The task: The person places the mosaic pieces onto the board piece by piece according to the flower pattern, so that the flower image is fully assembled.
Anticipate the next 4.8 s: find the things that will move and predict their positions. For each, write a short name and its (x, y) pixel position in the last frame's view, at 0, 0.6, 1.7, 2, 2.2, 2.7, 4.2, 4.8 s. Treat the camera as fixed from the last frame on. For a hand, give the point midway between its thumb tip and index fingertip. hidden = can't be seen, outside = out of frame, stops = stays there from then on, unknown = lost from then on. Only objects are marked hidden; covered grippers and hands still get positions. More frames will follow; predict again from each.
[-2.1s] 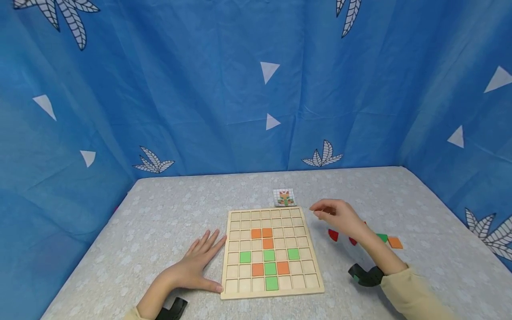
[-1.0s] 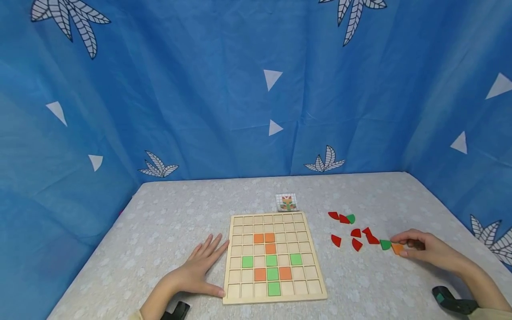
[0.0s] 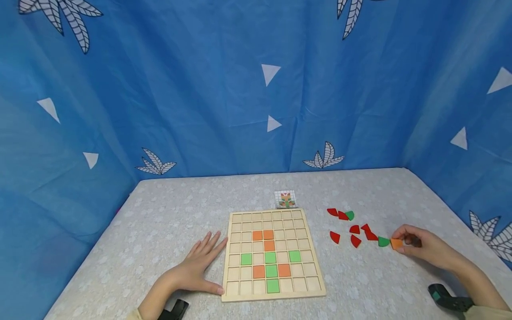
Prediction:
orange square tile: (397, 244) (396, 240) (300, 221) (288, 222) (283, 223) (282, 229) (280, 234) (280, 234)
right hand: (399, 246) (397, 236) (303, 218) (290, 219) (286, 221) (284, 227) (316, 219) (375, 229)

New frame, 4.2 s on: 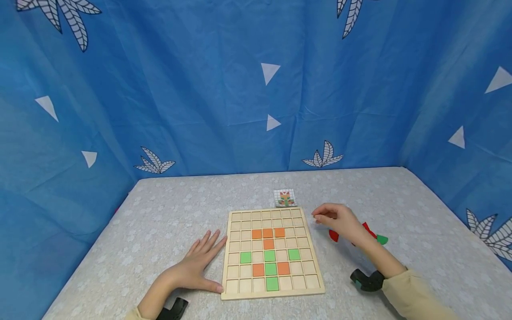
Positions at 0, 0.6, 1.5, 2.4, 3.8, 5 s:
green quarter-circle tile: (382, 239) (382, 239) (382, 239) (382, 238) (365, 228) (285, 237)
right hand: (315, 218) (373, 228) (379, 242) (385, 242) (367, 227) (287, 235)

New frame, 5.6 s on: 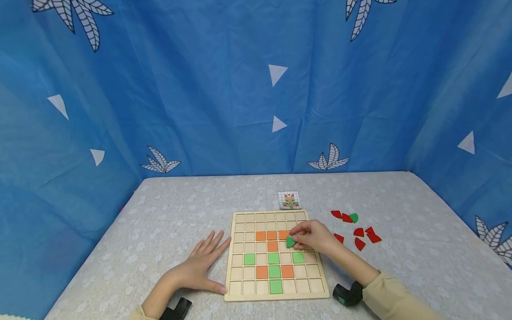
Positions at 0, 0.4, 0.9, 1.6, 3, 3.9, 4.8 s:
right hand: (291, 239) (289, 240) (287, 242) (285, 241) (356, 216) (355, 222) (350, 215)

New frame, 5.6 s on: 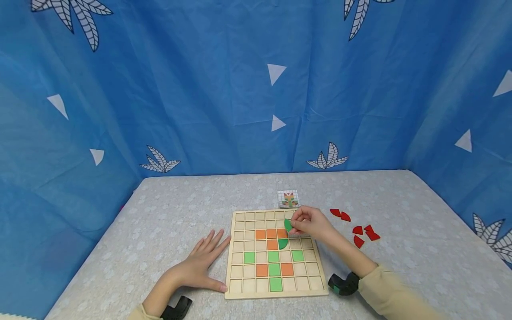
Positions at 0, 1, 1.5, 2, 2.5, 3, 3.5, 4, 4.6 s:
green quarter-circle tile: (288, 225) (263, 241) stops
right hand: (291, 225) (263, 240) (263, 241) (260, 247) (260, 248) (258, 250) (259, 248) (262, 237) (306, 225)

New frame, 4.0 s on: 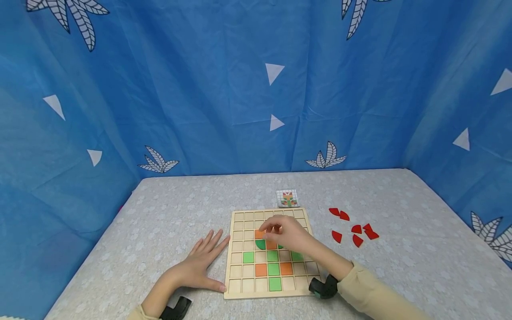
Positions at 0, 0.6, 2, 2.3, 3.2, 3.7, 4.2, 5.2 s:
red quarter-circle tile: (337, 236) hidden (335, 237) (344, 237) (342, 242) (331, 234) (309, 234) (285, 250)
right hand: (261, 237) (305, 225) (336, 241) (339, 244) (336, 239) (331, 232) (311, 233) (285, 248)

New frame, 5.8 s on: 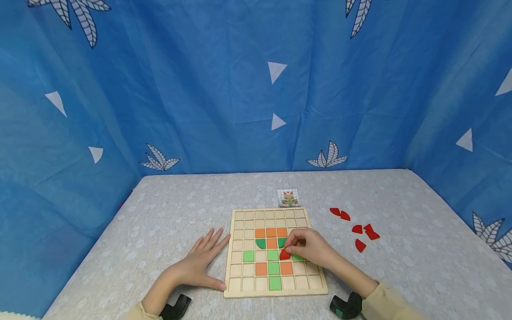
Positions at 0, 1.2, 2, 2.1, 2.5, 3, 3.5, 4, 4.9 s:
red quarter-circle tile: (360, 245) (360, 245) (360, 245) (360, 245) (360, 245) (360, 246) (355, 247) (352, 245) (349, 245)
right hand: (285, 252) (286, 252) (313, 231) (320, 231) (354, 235) (361, 248) (357, 250) (355, 249) (353, 249)

